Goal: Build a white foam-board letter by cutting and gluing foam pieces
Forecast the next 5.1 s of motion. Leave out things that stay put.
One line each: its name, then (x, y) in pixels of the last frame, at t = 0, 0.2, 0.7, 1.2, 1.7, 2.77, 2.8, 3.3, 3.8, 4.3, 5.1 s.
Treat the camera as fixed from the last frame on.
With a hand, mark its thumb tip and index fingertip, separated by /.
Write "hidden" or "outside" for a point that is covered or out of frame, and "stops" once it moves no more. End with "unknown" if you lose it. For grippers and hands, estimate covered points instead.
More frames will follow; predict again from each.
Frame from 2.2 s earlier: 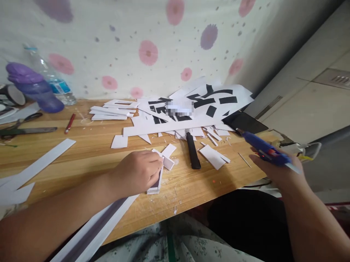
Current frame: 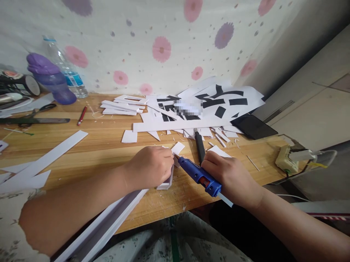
blue hot glue gun: (198, 175) (199, 176) (229, 172) (200, 168) (200, 168) (213, 176) (220, 176) (264, 160) (254, 157) (258, 160) (258, 160)
white foam-board letter: (136, 195) (136, 195) (137, 195) (137, 194) (137, 195) (136, 195) (136, 195) (166, 181) (146, 191) stops
left hand: (172, 162)/(166, 171) (172, 162)/(170, 168) (172, 162)/(167, 169) (172, 162)/(166, 170) (171, 161)/(166, 170) (172, 162)/(168, 168) (171, 161)/(167, 169) (173, 162)/(176, 167) (171, 161)/(173, 168) (170, 160)/(173, 166) (170, 160)/(174, 165)
right hand: (200, 170)/(205, 174) (201, 172)/(206, 177) (218, 175)/(217, 173) (200, 175)/(204, 176) (202, 175)/(205, 177) (208, 183)/(213, 185) (211, 182)/(215, 184) (263, 165)/(267, 164) (261, 160)/(263, 151) (181, 163)/(176, 161) (188, 166)/(176, 164)

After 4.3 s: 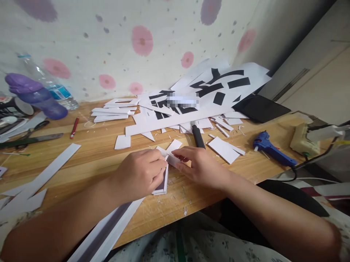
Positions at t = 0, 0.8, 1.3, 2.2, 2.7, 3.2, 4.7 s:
white foam-board letter: (131, 204) (131, 204) (130, 205) (145, 187) (151, 205) (150, 190) (128, 208)
small square white foam piece: (173, 160) (173, 161) (172, 161) (176, 166) (188, 201) (186, 201) (182, 205)
left hand: (160, 164)/(166, 170) (160, 164)/(167, 168) (161, 164)/(167, 168) (145, 191)/(157, 161) (147, 213)/(167, 197) (154, 227)/(176, 203) (164, 220)/(175, 201)
right hand: (175, 164)/(171, 163) (184, 167)/(171, 166) (176, 163)/(171, 167) (177, 166)/(177, 173) (191, 212)/(183, 203) (189, 211)/(180, 202) (186, 210)/(186, 212)

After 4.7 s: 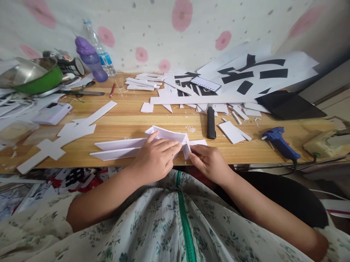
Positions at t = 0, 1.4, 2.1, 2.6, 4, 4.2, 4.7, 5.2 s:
white foam-board letter: (150, 140) (149, 139) (150, 139) (150, 139) (151, 132) stops
small square white foam piece: (186, 149) (188, 150) (188, 150) (191, 150) (235, 154) (227, 156) (135, 124) (153, 115)
left hand: (172, 154)/(182, 147) (173, 151)/(184, 145) (173, 152)/(184, 146) (173, 152)/(184, 146) (210, 178)/(212, 169) (225, 175)/(224, 171) (142, 132)/(140, 147) (155, 113)/(151, 119)
right hand: (188, 154)/(188, 158) (190, 151)/(199, 161) (191, 149)/(196, 158) (193, 147)/(198, 156) (238, 164)/(226, 171) (231, 170)/(222, 181) (207, 158)/(202, 149) (216, 128)/(212, 130)

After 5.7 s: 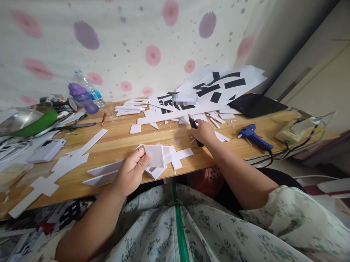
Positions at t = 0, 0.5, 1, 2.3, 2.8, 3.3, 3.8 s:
small square white foam piece: (154, 156) (159, 161) stops
black utility knife: (195, 128) (182, 172) stops
left hand: (150, 155)/(156, 151) (153, 160)/(155, 167) (154, 161)/(154, 168) (154, 161)/(152, 169) stops
right hand: (193, 130)/(194, 123) (182, 175)/(176, 178) (179, 174)/(175, 178) (179, 172)/(174, 175) (179, 173)/(175, 179) stops

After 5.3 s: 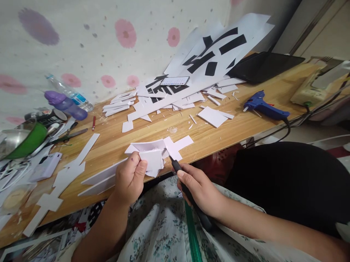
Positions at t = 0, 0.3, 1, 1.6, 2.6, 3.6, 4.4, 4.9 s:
small square white foam piece: (151, 160) (151, 160) (151, 160) (151, 160) (150, 158) (151, 158) (157, 172) (174, 166)
black utility knife: (178, 170) (180, 170) (180, 171) (180, 171) (195, 130) (208, 133) stops
right hand: (175, 170)/(179, 181) (176, 171)/(177, 181) (177, 171)/(176, 180) (178, 170)/(180, 180) (198, 137)/(200, 132) (180, 155)/(179, 158) (175, 185)/(167, 175) (178, 178)/(192, 181)

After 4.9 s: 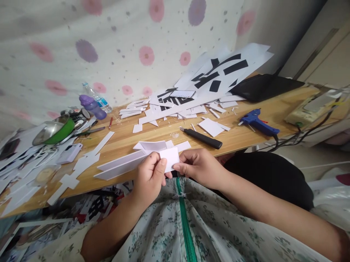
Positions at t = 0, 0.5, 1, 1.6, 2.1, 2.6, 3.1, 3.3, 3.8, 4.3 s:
small square white foam piece: (170, 159) (174, 157) (175, 167) (187, 180) (179, 180) (177, 179) (177, 183) (178, 184) (179, 183) (181, 189)
left hand: (166, 159)/(166, 170) (175, 158)/(175, 169) (177, 169)/(176, 179) (189, 182)/(185, 192) (181, 182)/(178, 192) (177, 180)/(175, 191) (177, 185)/(174, 195) (178, 186)/(174, 198) (179, 184)/(177, 193) (182, 192)/(178, 202)
right hand: (171, 167)/(182, 172) (182, 167)/(188, 172) (193, 163)/(189, 173) (192, 186)/(205, 189) (203, 156)/(212, 165) (187, 184)/(192, 190) (199, 156)/(204, 163) (197, 156)/(202, 164) (188, 177)/(184, 174) (208, 159)/(202, 163)

